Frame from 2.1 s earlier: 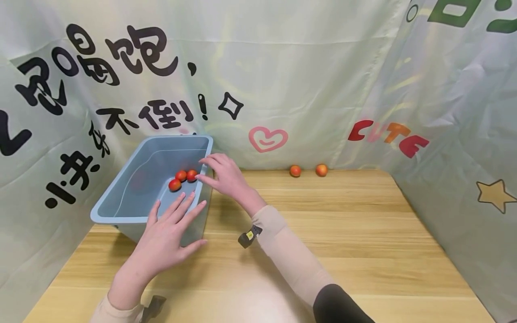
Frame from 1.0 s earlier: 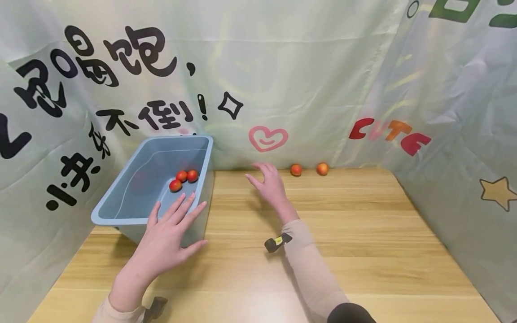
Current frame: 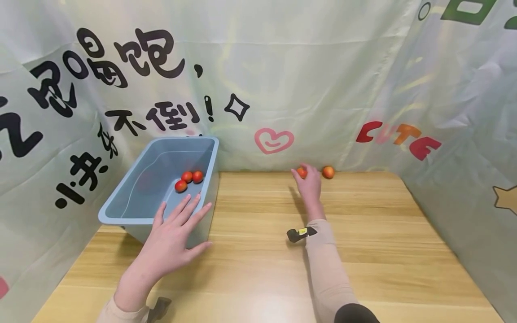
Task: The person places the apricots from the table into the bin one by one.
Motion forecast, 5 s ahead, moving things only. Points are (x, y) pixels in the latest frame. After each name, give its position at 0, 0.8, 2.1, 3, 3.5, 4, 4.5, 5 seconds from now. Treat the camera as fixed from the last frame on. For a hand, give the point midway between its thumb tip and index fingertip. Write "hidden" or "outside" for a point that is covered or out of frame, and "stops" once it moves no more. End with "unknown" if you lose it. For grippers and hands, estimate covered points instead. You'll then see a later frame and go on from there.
orange-red apricot: (302, 172) (303, 172) (296, 178) (281, 170) (267, 168) (251, 170) (239, 172) (229, 166)
right hand: (301, 167) (307, 169) (301, 177) (284, 170) (270, 169) (254, 171) (242, 172) (232, 166)

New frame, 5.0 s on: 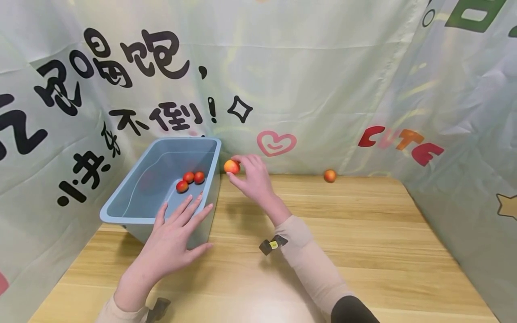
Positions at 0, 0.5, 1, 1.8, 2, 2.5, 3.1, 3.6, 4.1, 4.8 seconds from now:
orange-red apricot: (232, 167) (214, 167) (200, 174) hidden hidden hidden hidden hidden hidden hidden
right hand: (234, 167) (214, 167) (200, 174) (201, 174) (202, 175) (212, 177) (233, 180) (253, 178) (276, 169) (314, 166)

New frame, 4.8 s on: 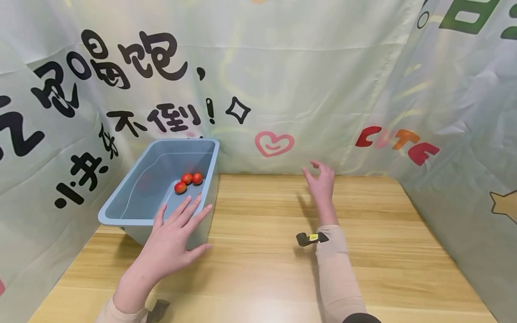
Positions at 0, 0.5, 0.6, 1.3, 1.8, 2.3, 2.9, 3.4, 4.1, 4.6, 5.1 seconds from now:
yellow-orange apricot: (328, 176) (328, 176) (328, 175) (328, 175) (328, 175) (326, 177) (316, 176) (301, 171) (281, 167) (265, 166) (249, 168)
right hand: (312, 166) (326, 170) (328, 171) (331, 173) (331, 174) (329, 176) (319, 175) (303, 170) (283, 167) (266, 167) (250, 169)

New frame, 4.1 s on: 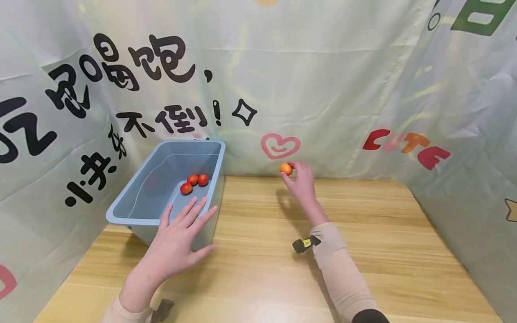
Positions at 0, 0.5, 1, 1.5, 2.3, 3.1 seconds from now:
yellow-orange apricot: (287, 169) (271, 168) (254, 170) (235, 168) (213, 168) (177, 185)
right hand: (289, 169) (272, 169) (255, 170) (236, 167) (213, 167) (210, 172)

